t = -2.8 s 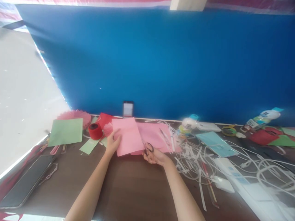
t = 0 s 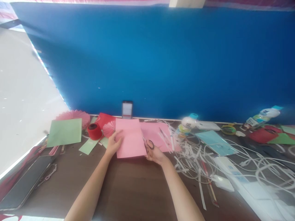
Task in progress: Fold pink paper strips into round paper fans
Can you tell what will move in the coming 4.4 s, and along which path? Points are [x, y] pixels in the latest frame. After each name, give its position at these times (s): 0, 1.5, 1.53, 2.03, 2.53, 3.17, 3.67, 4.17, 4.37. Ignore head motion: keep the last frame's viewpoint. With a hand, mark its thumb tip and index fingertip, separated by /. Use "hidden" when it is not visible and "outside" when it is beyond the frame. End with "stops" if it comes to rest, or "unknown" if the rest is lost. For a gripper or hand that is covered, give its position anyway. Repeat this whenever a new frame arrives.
black-handled scissors: [147, 144] [150, 139] [149, 139] [154, 142] [156, 140] [159, 138] [156, 138] [158, 137] [155, 138]
pink paper sheet: [130, 138] [111, 130] stops
pink paper sheet: [152, 134] [152, 134] [152, 134] [140, 135] [139, 135] [140, 134] [138, 135] [139, 141] [137, 149]
left hand: [122, 137]/[122, 130] [116, 138]/[118, 129] [117, 138]/[120, 130] [122, 134]/[121, 130] [126, 138]/[125, 132] [124, 136]/[124, 132] [122, 136]/[120, 133] [130, 150]/[131, 145] [127, 140]/[131, 141]
right hand: [147, 139]/[143, 145] [150, 144]/[152, 139] stops

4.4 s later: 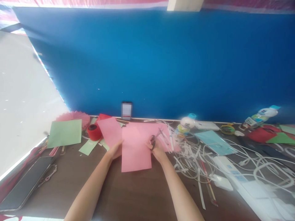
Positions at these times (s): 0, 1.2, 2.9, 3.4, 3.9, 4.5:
black-handled scissors: [155, 138] [152, 148] [151, 156] [151, 139] [157, 139] [148, 148]
pink paper sheet: [136, 148] [130, 144] [127, 153] [128, 147] [130, 143] [131, 142]
left hand: [127, 141]/[130, 141] [126, 139]/[124, 140] [125, 144]/[123, 141] unknown
right hand: [147, 143]/[150, 140] [152, 148]/[155, 156] [152, 160]/[159, 165] [146, 140]/[146, 140] [153, 138]/[153, 142] [144, 145]/[145, 151]

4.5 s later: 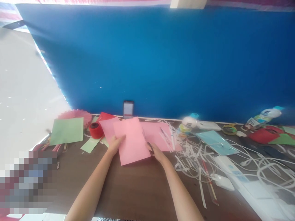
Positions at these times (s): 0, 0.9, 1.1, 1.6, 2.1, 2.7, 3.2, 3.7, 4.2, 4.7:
black-handled scissors: [149, 147] [149, 144] [149, 144] [149, 145] [148, 145] [150, 144] [153, 139] [156, 138] [160, 138] [161, 137]
pink paper sheet: [132, 141] [133, 142] [134, 142] [133, 142] [133, 143] [135, 146] [134, 147] [129, 136] [133, 138] [140, 138]
right hand: [146, 144]/[146, 150] [146, 143]/[145, 149] [146, 142]/[146, 150] [145, 142]/[151, 149] [144, 143]/[151, 149] [146, 142]/[151, 148] [151, 137]/[151, 145] [153, 137]/[152, 143] [153, 140]/[156, 141] [160, 138]/[161, 138]

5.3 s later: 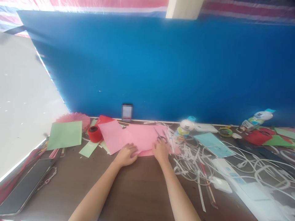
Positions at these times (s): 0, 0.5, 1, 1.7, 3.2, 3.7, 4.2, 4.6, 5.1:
pink paper sheet: [140, 139] [141, 140] [139, 142] [140, 141] [141, 143] [137, 145] [136, 146] [138, 147] [133, 141]
left hand: [137, 154]/[140, 152] [134, 149]/[137, 150] [133, 149]/[134, 151] [131, 145]/[130, 148] unknown
right hand: [155, 143]/[154, 141] [148, 147]/[144, 147] [145, 150]/[144, 152] [147, 146]/[148, 149] [151, 140]/[149, 139] [144, 146]/[145, 147] [142, 149]/[145, 152] [144, 145]/[145, 144] [144, 151]/[141, 138]

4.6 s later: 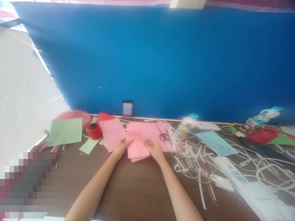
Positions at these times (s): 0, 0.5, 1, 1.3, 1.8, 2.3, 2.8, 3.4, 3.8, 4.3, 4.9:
pink paper sheet: [138, 144] [133, 138] [139, 140] [140, 142] [137, 139] [140, 154] [141, 153] [140, 153] [140, 153] [141, 154] [140, 148]
left hand: [132, 141]/[132, 139] [126, 136]/[128, 138] [133, 140]/[130, 144] [132, 139]/[132, 141] [127, 136]/[128, 138] [133, 141]/[132, 147] [133, 141]/[134, 145] [132, 140]/[132, 146] [132, 140]/[133, 146] [133, 141]/[132, 147] [133, 141]/[133, 145]
right hand: [144, 143]/[145, 141] [144, 149]/[141, 135] [153, 145]/[149, 136] [151, 143]/[147, 136] [149, 139]/[147, 138] [147, 142]/[146, 142] [148, 141]/[147, 142] [148, 141]/[148, 143] [149, 139]/[148, 142] [151, 139]/[150, 142] [146, 142]/[149, 146]

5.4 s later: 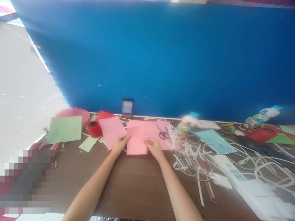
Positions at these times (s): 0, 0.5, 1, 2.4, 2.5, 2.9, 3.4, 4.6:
black-handled scissors: [163, 133] [163, 133] [163, 133] [161, 135] [160, 134] [160, 136] [163, 135] [158, 138]
pink paper sheet: [137, 141] [135, 138] [137, 134] [136, 135] [136, 134] [135, 133] [134, 129] [141, 134]
left hand: [130, 136]/[131, 140] [127, 134]/[128, 136] [130, 136]/[132, 138] [125, 133]/[125, 133] [124, 133]/[125, 133] [124, 133]/[124, 133] [122, 132]/[122, 134] [130, 136]/[132, 138]
right hand: [144, 141]/[145, 145] [144, 142]/[144, 144] [146, 138]/[146, 141] [162, 138]/[166, 138] [162, 138]/[166, 139] [160, 137]/[165, 139] [163, 137]/[164, 137] [151, 137]/[156, 136]

